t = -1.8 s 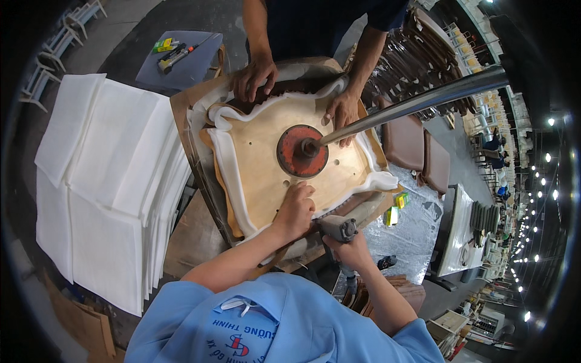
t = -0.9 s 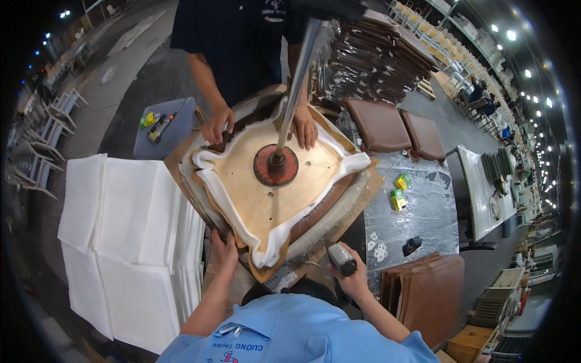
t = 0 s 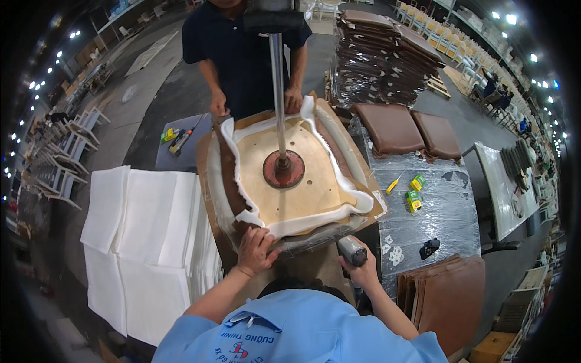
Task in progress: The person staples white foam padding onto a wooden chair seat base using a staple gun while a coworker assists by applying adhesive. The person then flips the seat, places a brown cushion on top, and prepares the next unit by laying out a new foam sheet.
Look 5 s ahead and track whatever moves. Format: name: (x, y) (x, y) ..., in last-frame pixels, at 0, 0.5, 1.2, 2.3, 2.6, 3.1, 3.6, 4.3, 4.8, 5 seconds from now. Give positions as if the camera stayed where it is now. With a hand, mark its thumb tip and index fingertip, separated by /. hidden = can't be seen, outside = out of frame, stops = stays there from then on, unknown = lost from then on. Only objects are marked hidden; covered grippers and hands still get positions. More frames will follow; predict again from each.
grey pneumatic staple gun: (351, 251) (371, 217) (365, 220) (347, 258) (348, 252) (347, 248) (350, 245) (353, 241) (357, 234) (354, 219)
left hand: (280, 250)/(273, 235) (306, 246)/(304, 236) (324, 240)/(314, 236) (283, 244)/(279, 238) (323, 235)/(318, 227) (325, 231)/(320, 227) (323, 232)/(318, 226) (330, 232)/(324, 227) (331, 222)/(325, 223) (331, 220)/(325, 221)
right hand: (339, 258)/(350, 237) (358, 226)/(370, 205) (351, 228)/(361, 206) (335, 266)/(344, 240) (336, 259)/(347, 236) (337, 253)/(348, 232) (339, 251)/(349, 231) (343, 247)/(352, 228) (344, 244)/(352, 233) (341, 227)/(347, 227)

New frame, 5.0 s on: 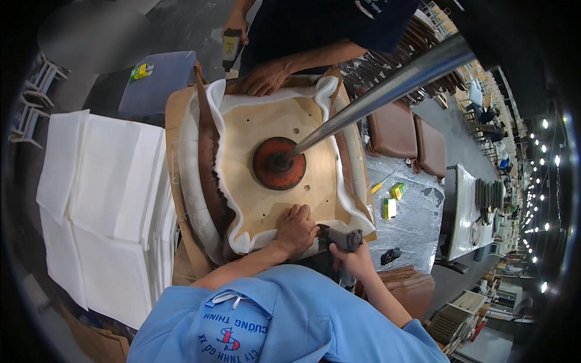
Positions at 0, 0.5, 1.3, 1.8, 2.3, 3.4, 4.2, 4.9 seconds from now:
grey pneumatic staple gun: (344, 239) (343, 228) (346, 227) (348, 227) (344, 224) (336, 238) (340, 235) (321, 246)
left hand: (318, 230)/(311, 229) (320, 229)/(314, 225) (320, 226)/(317, 222) (321, 225)/(317, 222) (322, 225)/(317, 221) (277, 238)/(272, 232) (286, 242)/(280, 235) (289, 236)/(284, 235)
right hand: (330, 246)/(334, 244) (330, 235)/(335, 238) (332, 234)/(334, 231) (332, 235)/(335, 232) (330, 233)/(333, 231) (322, 245)/(330, 229) (325, 240)/(338, 223) (306, 254)/(310, 253)

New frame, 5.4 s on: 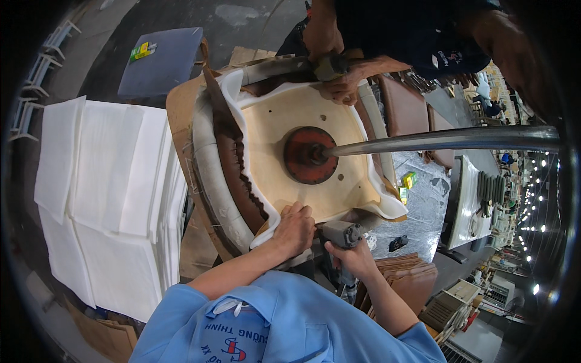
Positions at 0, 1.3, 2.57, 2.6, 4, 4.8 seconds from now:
grey pneumatic staple gun: (340, 234) (337, 233) (369, 217) (370, 216) (365, 216) (357, 219)
left hand: (313, 230)/(308, 230) (309, 231)/(307, 228) (344, 215)/(339, 211) (344, 215)/(340, 211) (337, 214)/(331, 210) (332, 216)/(328, 213)
right hand: (325, 243)/(331, 247) (322, 240)/(325, 243) (359, 225)/(361, 220) (359, 225)/(361, 219) (352, 226)/(354, 221) (344, 229)/(347, 226)

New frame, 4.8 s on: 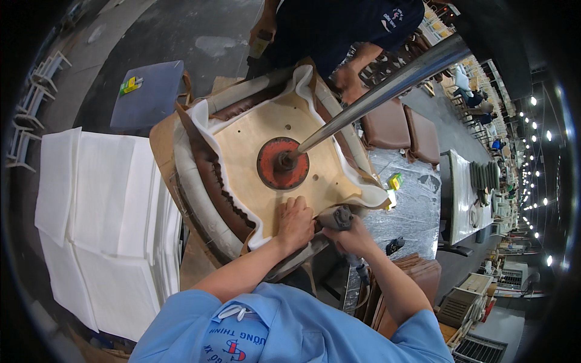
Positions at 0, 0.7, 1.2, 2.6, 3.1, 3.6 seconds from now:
grey pneumatic staple gun: (336, 219) (332, 218) (331, 222) (343, 268) (367, 242) (380, 228)
left hand: (313, 221)/(309, 218) (308, 220)/(306, 219) (306, 219)/(305, 219) (314, 260)/(326, 235) (295, 255)/(305, 228) (299, 258)/(303, 233)
right hand: (324, 230)/(328, 228) (321, 228)/(324, 226) (321, 235)/(323, 231) (331, 270)/(343, 259) (360, 241)/(366, 241) (377, 231)/(388, 225)

